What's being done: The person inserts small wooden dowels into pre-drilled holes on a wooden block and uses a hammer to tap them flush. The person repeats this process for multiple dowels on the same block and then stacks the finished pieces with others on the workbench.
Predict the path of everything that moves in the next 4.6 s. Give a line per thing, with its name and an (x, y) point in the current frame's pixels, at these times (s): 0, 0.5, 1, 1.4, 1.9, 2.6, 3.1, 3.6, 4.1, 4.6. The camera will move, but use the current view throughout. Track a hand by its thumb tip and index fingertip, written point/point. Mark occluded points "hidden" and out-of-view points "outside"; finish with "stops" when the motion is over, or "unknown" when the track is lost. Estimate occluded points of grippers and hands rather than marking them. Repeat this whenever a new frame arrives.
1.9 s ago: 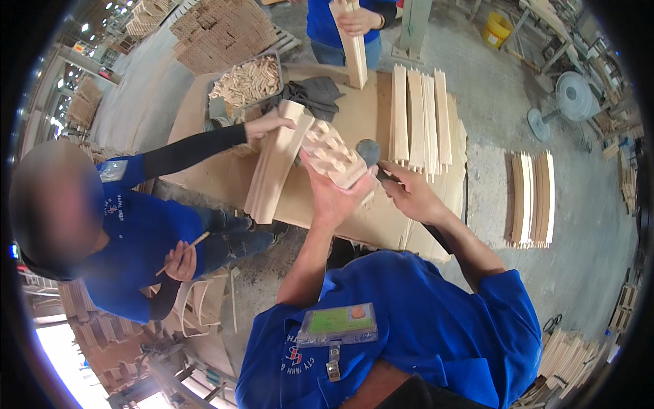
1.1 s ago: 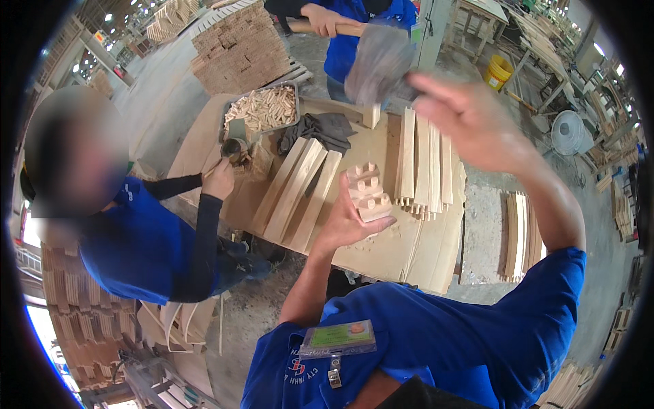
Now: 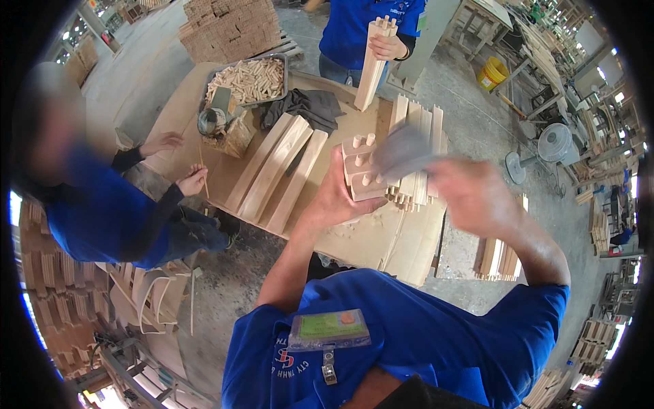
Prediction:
rubber mallet: (411, 158) (400, 162) (424, 162) (412, 221) (419, 209) (410, 153) (385, 147) (398, 143) (405, 132) (388, 144)
bundle of curved wooden slats with dowels: (364, 170) (364, 169) (359, 167) (313, 156) (361, 173) (348, 175) (358, 170) (367, 165) (362, 170) (351, 178)
left hand: (381, 205)/(351, 141) (387, 202)/(357, 141) (377, 203)/(354, 148) (330, 149)/(321, 138) (333, 163)/(361, 162) (323, 175)/(349, 167) (327, 178)/(352, 169) (328, 177)/(356, 170) (327, 176)/(357, 173) (327, 180)/(314, 171)
right hand: (434, 186)/(431, 171) (433, 184)/(431, 167) (430, 189)/(427, 174) (414, 235)/(414, 228) (417, 226)/(418, 220) (433, 178)/(435, 160) (423, 165)/(417, 142) (424, 164)/(420, 152) (376, 190)/(386, 137) (362, 179)/(371, 145)

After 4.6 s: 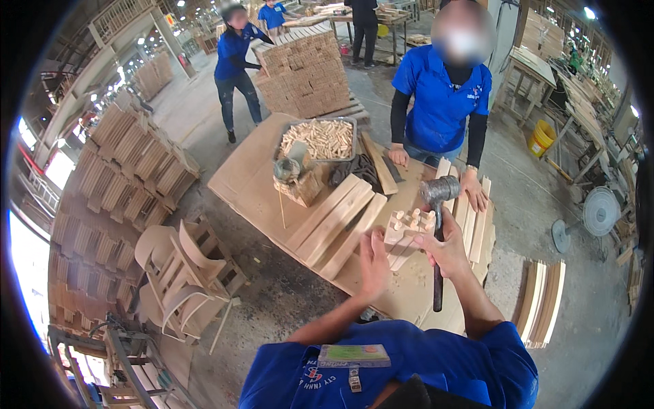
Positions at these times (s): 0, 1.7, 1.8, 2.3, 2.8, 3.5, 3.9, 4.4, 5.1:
rubber mallet: (439, 210) (511, 163) (422, 217) (417, 227) (430, 207) (401, 204) (431, 248) (399, 265) (413, 284)
bundle of curved wooden slats with dowels: (406, 235) (391, 242) (393, 244) (389, 244) (383, 242) (384, 241) (372, 247) (354, 249) (416, 290)
left hand: (385, 236)/(375, 227) (405, 270)/(393, 223) (407, 270)/(398, 223) (405, 271)/(396, 220) (401, 269)/(388, 220) (399, 267)/(391, 223) (385, 274)/(384, 236) (373, 277)/(376, 240) (408, 289)/(434, 281)
right hand: (415, 237)/(426, 210) (479, 208)/(480, 198) (440, 241)/(440, 224) (438, 248)/(433, 234) (447, 231)/(443, 214) (423, 217)/(423, 206) (424, 264)/(428, 262) (398, 271)/(404, 267) (430, 268)/(409, 256)

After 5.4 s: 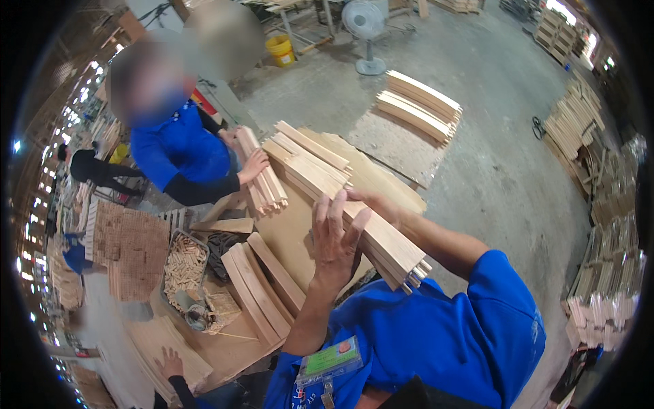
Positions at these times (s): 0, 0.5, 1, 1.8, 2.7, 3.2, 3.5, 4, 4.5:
bundle of curved wooden slats with dowels: (363, 230) (397, 179) (446, 157) (413, 109) (409, 109) (413, 105) stops
left hand: (357, 234)/(363, 212) (382, 189)/(381, 178) (434, 144)/(440, 147) (411, 92)/(397, 113) (403, 99)/(402, 118) (410, 100)/(400, 121) (423, 112)/(413, 129) (459, 252)/(453, 257) (482, 288)/(488, 284)
right hand: (347, 189)/(329, 203) (393, 172)/(377, 162) (472, 166)/(461, 161) (490, 135)/(487, 138) (415, 103)/(412, 109) (416, 103)/(412, 108) (416, 107)/(410, 110) (426, 99)/(428, 105) (418, 97)/(421, 85)

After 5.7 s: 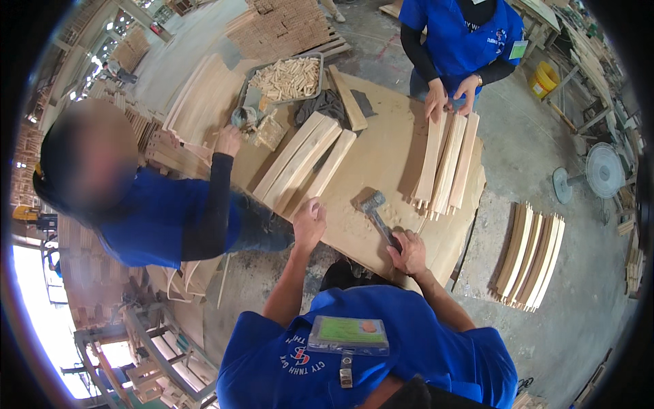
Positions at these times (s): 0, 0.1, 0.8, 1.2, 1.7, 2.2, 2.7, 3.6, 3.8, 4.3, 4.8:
rubber mallet: (381, 222) (382, 218) (385, 223) (384, 222) (400, 238) (397, 236) (397, 238) stops
bundle of drilled wooden slats: (302, 166) (302, 166) (302, 166) (302, 166) (312, 157) (313, 157) (370, 165) (428, 186) (427, 175) (381, 163) (355, 162)
single drilled wooden slat: (326, 174) (326, 174) (326, 174) (326, 174) (326, 174) (326, 174) (326, 174) (322, 172) (321, 156) (355, 143) (344, 133)
left hand: (324, 206)/(318, 199) (325, 185)/(315, 175) (318, 165)/(293, 137) (325, 174)/(312, 155) (317, 170)/(302, 156) (313, 169)/(300, 158) (363, 194)/(349, 178) (328, 181)/(320, 169) (322, 178)/(327, 164) (353, 188)/(365, 164) (345, 199)/(350, 150)
right hand: (390, 249)/(395, 234) (391, 249)/(396, 234) (391, 248)/(401, 234) (391, 246)/(399, 233) (414, 266)/(420, 255) (410, 262)/(419, 252) (370, 206)/(379, 193) (395, 193)/(406, 180) (390, 195)/(403, 175) (368, 210)/(375, 163) (351, 212)/(365, 160)

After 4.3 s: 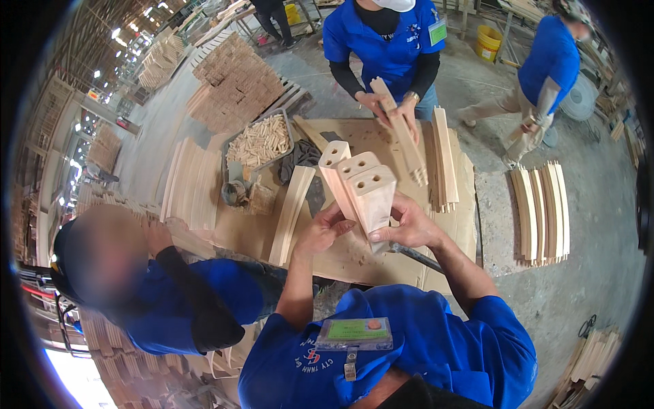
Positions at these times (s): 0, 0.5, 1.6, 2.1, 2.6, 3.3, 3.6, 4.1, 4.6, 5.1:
bundle of drilled wooden slats: (368, 194) (343, 202) (275, 227) (260, 212) (258, 213) (312, 202) (365, 215) (388, 225) (384, 222) (365, 224)
single drilled wooden slat: (339, 184) (326, 180) (279, 223) (265, 212) (263, 211) (314, 186) (364, 195) (382, 206) (380, 202) (361, 200)
small wooden dowel: hidden hidden hidden hidden (279, 143) (360, 157) (370, 182) (394, 194) (388, 192) (350, 187)
small wooden dowel: hidden hidden hidden hidden hidden (377, 151) (407, 169) (427, 176) (444, 182) (437, 223)
left hand: (353, 225)/(355, 199) (348, 238)/(336, 193) (307, 243)/(288, 223) (251, 242)/(229, 225) (282, 241)/(262, 215) (348, 235)/(316, 192) (385, 252)/(364, 190) (396, 262)/(381, 201) (394, 261)/(378, 198) (376, 260)/(354, 202)
right hand: (372, 241)/(362, 196) (357, 248)/(352, 197) (267, 162)/(270, 156) (270, 158)/(271, 152) (273, 134)/(271, 136) (363, 161)/(361, 159) (389, 181)/(387, 172) (408, 202)/(420, 185) (455, 144)/(445, 154) (439, 216)/(438, 214)

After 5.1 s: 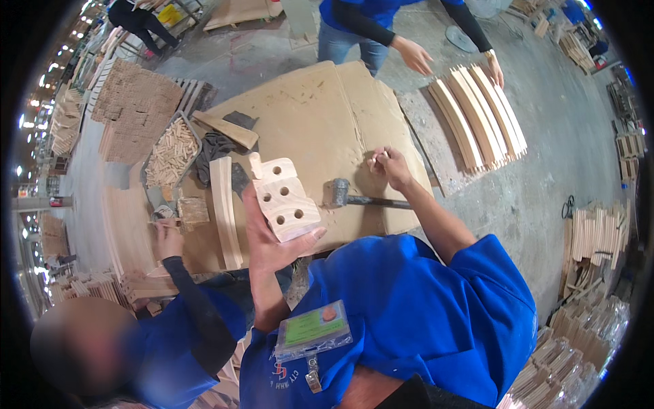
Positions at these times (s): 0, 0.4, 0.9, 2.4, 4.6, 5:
bundle of drilled wooden slats: (285, 199) (268, 202) (287, 200) (327, 198) (298, 183) (307, 180)
single drilled wooden slat: (274, 173) (258, 177) (277, 175) (312, 179) (287, 159) (286, 168)
small wooden dowel: (256, 165) (237, 171) (261, 166) (312, 164) (280, 153) (290, 146)
small wooden dowel: (375, 160) (383, 170) (364, 156) (327, 164) (294, 148) (303, 138)
left hand: (318, 230)/(268, 178) (311, 233)/(254, 184) (320, 232)/(272, 179) (351, 225)/(313, 172) (327, 212)/(281, 168) (336, 201)/(287, 163)
right hand: (374, 152)/(373, 150) (387, 157)/(388, 153) (373, 161)/(373, 157) (332, 170)/(341, 153) (360, 167)/(366, 169) (323, 158)/(318, 150)

